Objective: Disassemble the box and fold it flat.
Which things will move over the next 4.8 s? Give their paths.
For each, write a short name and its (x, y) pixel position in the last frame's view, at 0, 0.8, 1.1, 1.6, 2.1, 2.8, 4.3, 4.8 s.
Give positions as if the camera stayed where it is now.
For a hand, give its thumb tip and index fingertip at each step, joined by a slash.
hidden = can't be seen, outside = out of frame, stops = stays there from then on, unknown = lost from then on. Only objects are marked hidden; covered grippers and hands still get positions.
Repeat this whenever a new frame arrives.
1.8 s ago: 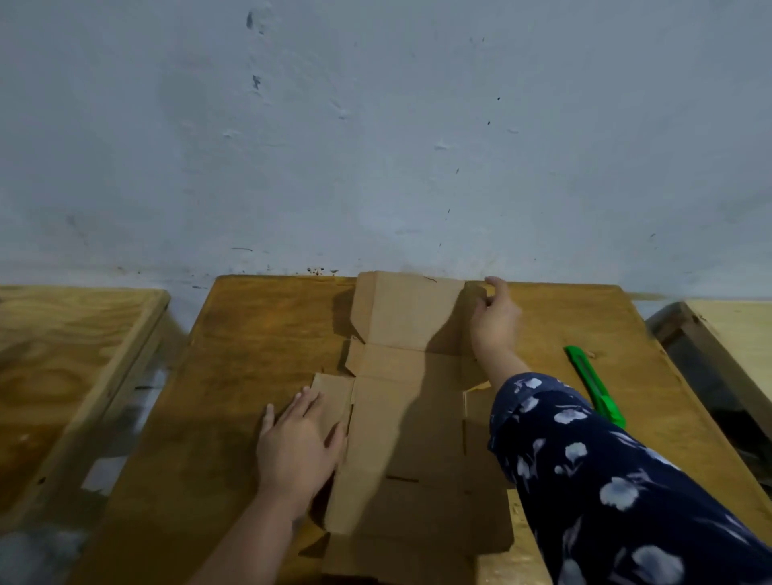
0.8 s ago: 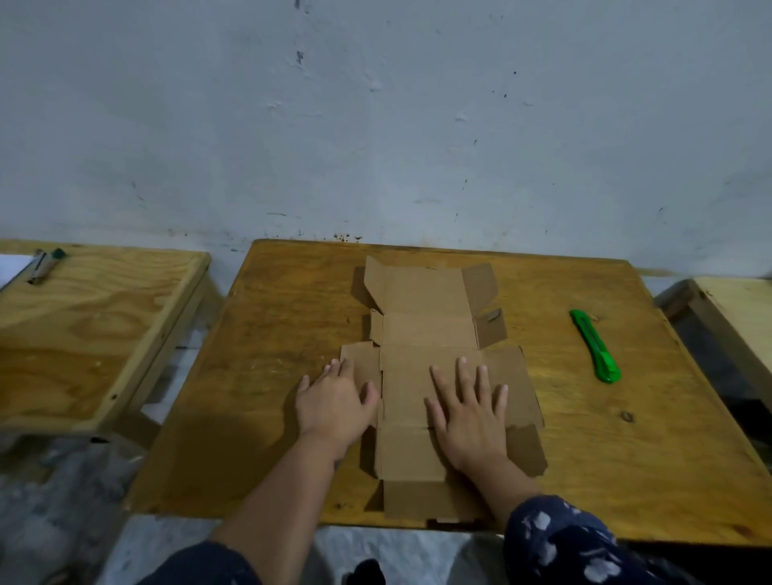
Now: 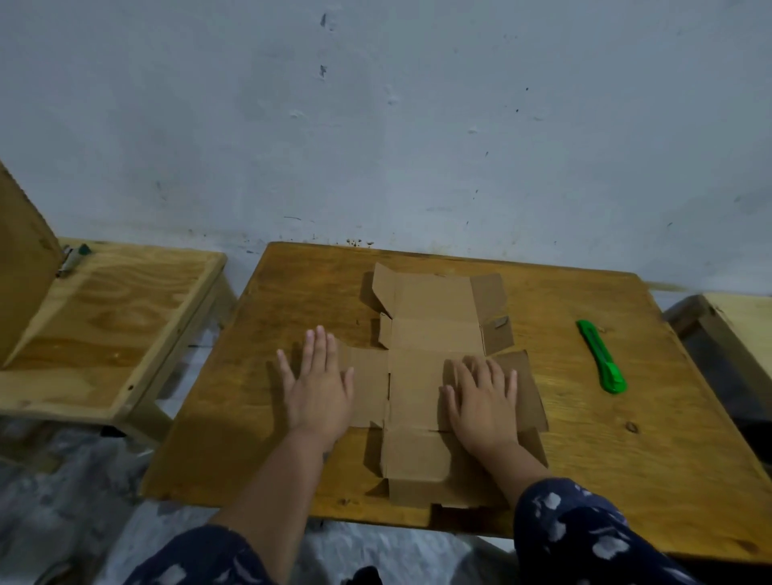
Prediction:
brown cardboard box: (434, 386) (433, 384) (431, 374) (437, 367) (442, 384) (432, 344) (432, 344) (430, 357)
left hand: (351, 361)/(327, 328) (412, 387)/(392, 361) (414, 369)/(391, 336) (415, 363)/(389, 331) (450, 431)/(397, 370) (437, 372)/(392, 331) (407, 274)/(407, 279) (406, 351)/(405, 334)
right hand: (448, 382)/(457, 355) (483, 294)/(493, 278) (506, 283)/(502, 260) (519, 292)/(529, 270) (515, 293)/(527, 271) (503, 289)/(516, 262) (493, 291)/(490, 289) (493, 373)/(486, 359)

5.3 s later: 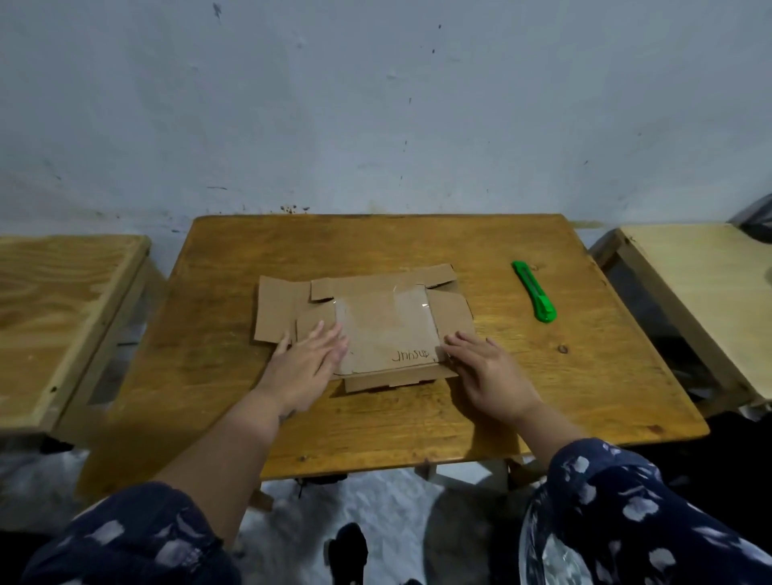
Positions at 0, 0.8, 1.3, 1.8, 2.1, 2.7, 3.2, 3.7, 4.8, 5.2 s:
brown cardboard box: (380, 328) (376, 320) (376, 318) (373, 320) (364, 317) (355, 320) (354, 321) (362, 318) (373, 298) (384, 293)
left hand: (341, 345)/(351, 332) (349, 344)/(340, 309) (375, 320)/(361, 289) (376, 319)/(363, 288) (376, 321)/(362, 290) (375, 322)/(362, 291) (357, 318)/(355, 288) (287, 342)/(238, 321) (326, 274)/(341, 281) (385, 294)/(364, 264)
right hand: (458, 367)/(441, 340) (430, 342)/(437, 319) (450, 310)/(465, 284) (438, 293)/(450, 267) (402, 288)/(420, 258) (388, 301)/(389, 274) (383, 304)/(386, 276) (391, 298)/(390, 263) (401, 273)/(399, 245) (407, 271)/(405, 244)

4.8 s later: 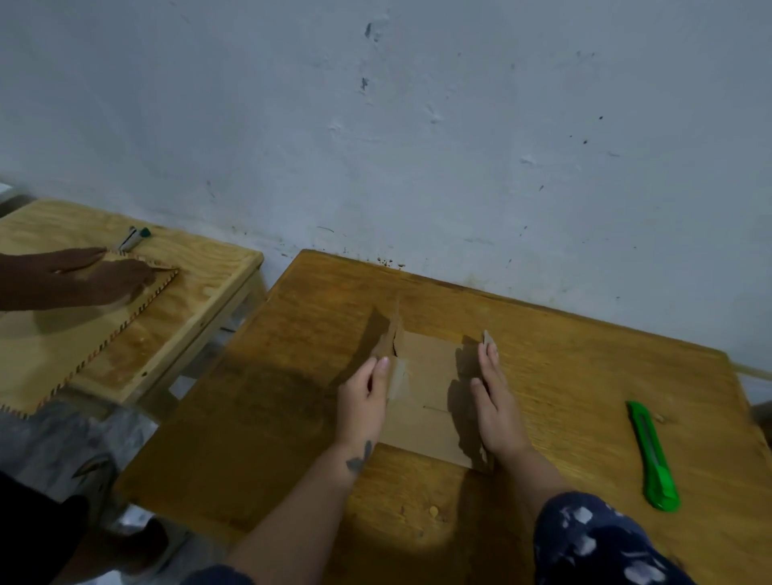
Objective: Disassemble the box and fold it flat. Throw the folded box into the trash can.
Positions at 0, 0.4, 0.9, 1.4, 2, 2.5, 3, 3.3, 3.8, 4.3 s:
brown cardboard box: (432, 398) (447, 394) (443, 393) (440, 390) (430, 391) (506, 493) outside outside outside outside
left hand: (387, 359)/(401, 371) (446, 399)/(434, 354) (441, 410)/(438, 376) (439, 411)/(437, 381) (434, 409)/(432, 378) (488, 514)/(505, 459) outside outside outside outside
right hand: (474, 376)/(481, 342) (481, 376)/(489, 343) (457, 377)/(470, 349) (458, 379)/(463, 348) (458, 379)/(477, 361) (539, 471)/(580, 442) outside outside outside outside

